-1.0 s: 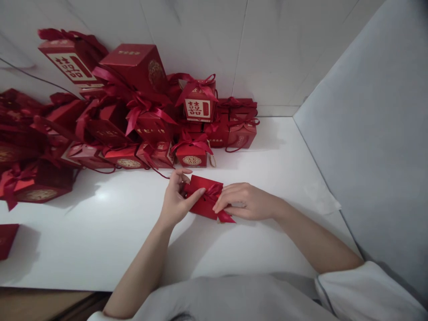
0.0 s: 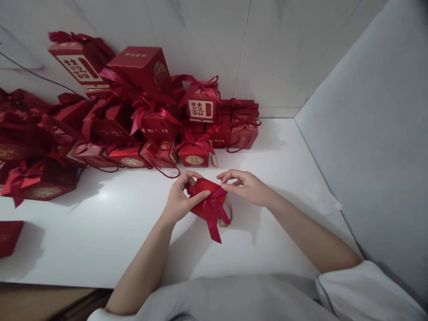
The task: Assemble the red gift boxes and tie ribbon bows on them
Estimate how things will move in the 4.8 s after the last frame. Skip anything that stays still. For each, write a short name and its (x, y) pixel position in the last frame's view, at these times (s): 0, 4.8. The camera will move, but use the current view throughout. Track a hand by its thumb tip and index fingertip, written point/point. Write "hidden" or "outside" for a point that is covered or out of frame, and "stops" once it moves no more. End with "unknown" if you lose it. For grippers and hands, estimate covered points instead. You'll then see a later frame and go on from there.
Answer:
red gift box with gold rope handles: (208, 200) (240, 159)
left hand: (209, 192)/(201, 179) (232, 170)/(222, 146)
right hand: (222, 185)/(224, 187) (260, 161)/(245, 153)

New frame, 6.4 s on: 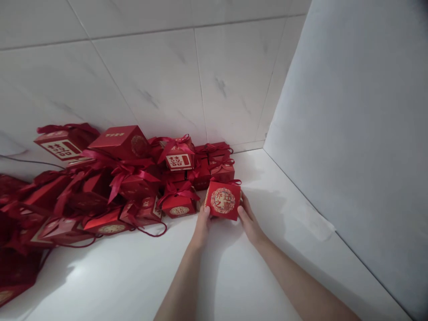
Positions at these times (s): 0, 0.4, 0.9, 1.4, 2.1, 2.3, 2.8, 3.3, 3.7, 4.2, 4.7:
left hand: (207, 205)/(213, 196) (205, 205)/(218, 198) (215, 209)/(216, 216) (215, 210)/(212, 192) (213, 208)/(213, 194) (210, 205)/(217, 201) (205, 203)/(214, 207) (212, 205)/(215, 209) (198, 205)/(210, 194) (209, 208)/(211, 198) (208, 207)/(209, 195)
right hand: (238, 206)/(240, 190) (239, 208)/(241, 188) (237, 213)/(240, 189) (241, 206)/(238, 198) (239, 208)/(238, 197) (234, 210)/(238, 196) (232, 212)/(236, 197) (233, 210)/(237, 197) (229, 218)/(235, 193) (229, 222)/(234, 191) (235, 218)/(232, 190)

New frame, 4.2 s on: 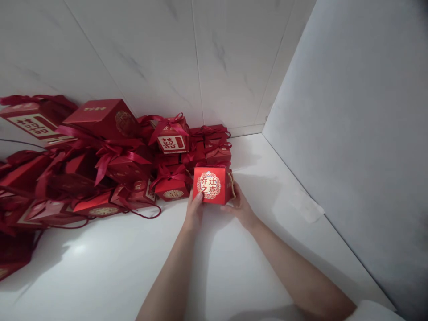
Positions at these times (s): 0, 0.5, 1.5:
left hand: (201, 192)/(204, 182) (201, 190)/(202, 179) (188, 188)/(198, 180)

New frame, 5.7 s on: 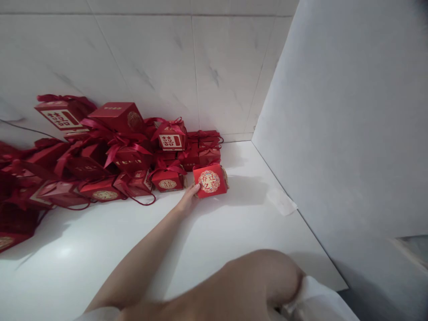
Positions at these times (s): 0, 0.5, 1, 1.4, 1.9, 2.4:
red gift box with gold rope handles: (210, 180) (210, 180) (214, 188) (209, 182) (209, 193) (194, 196)
left hand: (200, 183)/(206, 180) (200, 184)/(206, 180) (209, 198)/(202, 179) (210, 202)/(189, 180) (196, 210)/(198, 188) (198, 264)/(210, 246)

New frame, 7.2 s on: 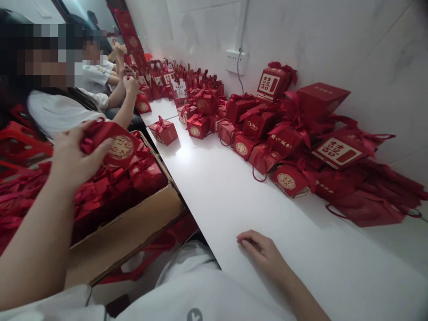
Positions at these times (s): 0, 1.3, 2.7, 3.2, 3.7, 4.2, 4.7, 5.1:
red gift box with gold rope handles: (112, 144) (135, 152) (127, 143) (129, 147) hidden hidden hidden hidden
pinkish-red gift box with red cord handles: (368, 206) (368, 206) (368, 206) (368, 206) (368, 206) (368, 206) (370, 193) (364, 207)
left hand: (115, 142)/(97, 124) (102, 204)/(80, 180) (128, 143)/(123, 125) (122, 132)/(113, 117) unknown
right hand: (244, 240)/(238, 242) (245, 240)/(239, 241) (244, 235)/(238, 236) (245, 236)/(237, 236) (246, 235)/(237, 232) (263, 219)/(255, 216) (387, 169)/(380, 172) (380, 187)/(388, 192)

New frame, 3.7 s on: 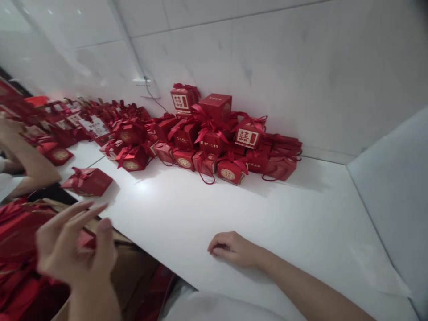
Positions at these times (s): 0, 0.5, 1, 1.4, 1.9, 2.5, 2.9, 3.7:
pinkish-red gift box with red cord handles: (280, 167) (280, 167) (279, 162) (280, 174) (259, 242) (268, 221) (263, 218) (255, 207)
right hand: (217, 252)/(209, 255) (222, 228)/(216, 229) (277, 143)/(276, 146) (279, 157)/(285, 157) (277, 228)/(263, 208) (278, 232)/(287, 237) (285, 218)/(288, 224) (242, 222)/(235, 221)

